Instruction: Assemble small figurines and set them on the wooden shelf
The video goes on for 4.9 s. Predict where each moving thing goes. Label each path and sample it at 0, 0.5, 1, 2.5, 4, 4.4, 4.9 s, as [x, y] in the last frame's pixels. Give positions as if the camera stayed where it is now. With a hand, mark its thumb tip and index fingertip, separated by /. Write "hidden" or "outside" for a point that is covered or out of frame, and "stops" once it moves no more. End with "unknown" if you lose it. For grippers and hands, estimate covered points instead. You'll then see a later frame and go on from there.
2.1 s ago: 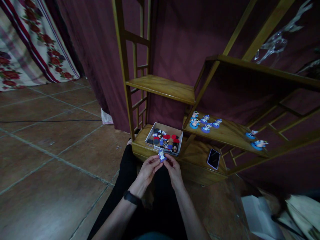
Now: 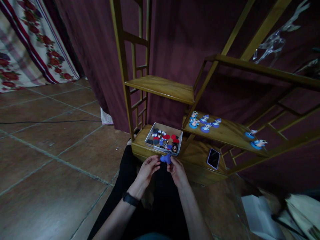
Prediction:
left hand: [158, 160]/[158, 157] [161, 161]/[162, 159] [160, 158]/[161, 160] [163, 163]/[163, 159] [163, 162]/[164, 157] [164, 163]/[163, 158] [164, 166]/[162, 157]
right hand: [172, 158]/[170, 159] [169, 160]/[167, 158] [165, 162]/[164, 158] stops

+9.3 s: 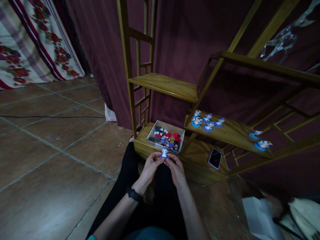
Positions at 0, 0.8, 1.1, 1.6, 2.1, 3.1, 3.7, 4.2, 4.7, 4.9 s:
purple and white duck figurine: [165, 153] [164, 153] [164, 153] [163, 153] [164, 155] [166, 156] [169, 156] [171, 157] [174, 158] [175, 158]
left hand: [164, 159]/[163, 155] [162, 157]/[162, 154] [162, 156]/[163, 154] [164, 158]/[163, 154] [165, 160]/[163, 154] [165, 162]/[167, 154] [167, 164]/[169, 154] [167, 163]/[171, 155] [167, 163]/[173, 156] [168, 163]/[174, 156]

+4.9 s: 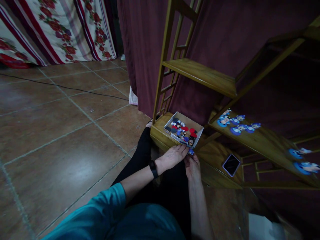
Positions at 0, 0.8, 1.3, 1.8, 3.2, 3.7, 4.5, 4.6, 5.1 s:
purple and white duck figurine: [191, 151] [192, 154] [185, 149] [183, 145] [181, 146] stops
left hand: [184, 155]/[190, 149] [185, 156]/[192, 151] [183, 155]/[187, 148] [185, 152]/[183, 148] [184, 152]/[182, 149] [183, 152]/[184, 149] [182, 151]/[182, 148] [181, 151]/[182, 148] [180, 148]/[181, 149]

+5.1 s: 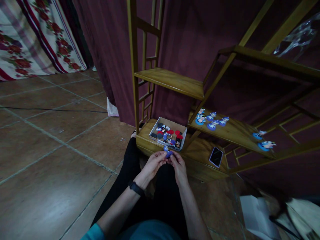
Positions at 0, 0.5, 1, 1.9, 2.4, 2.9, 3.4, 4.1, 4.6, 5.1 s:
right hand: [172, 156]/[171, 152] [174, 156]/[173, 156] [171, 157]/[171, 156] [170, 157]/[169, 153] [170, 156]/[168, 157] [169, 157]/[167, 158] stops

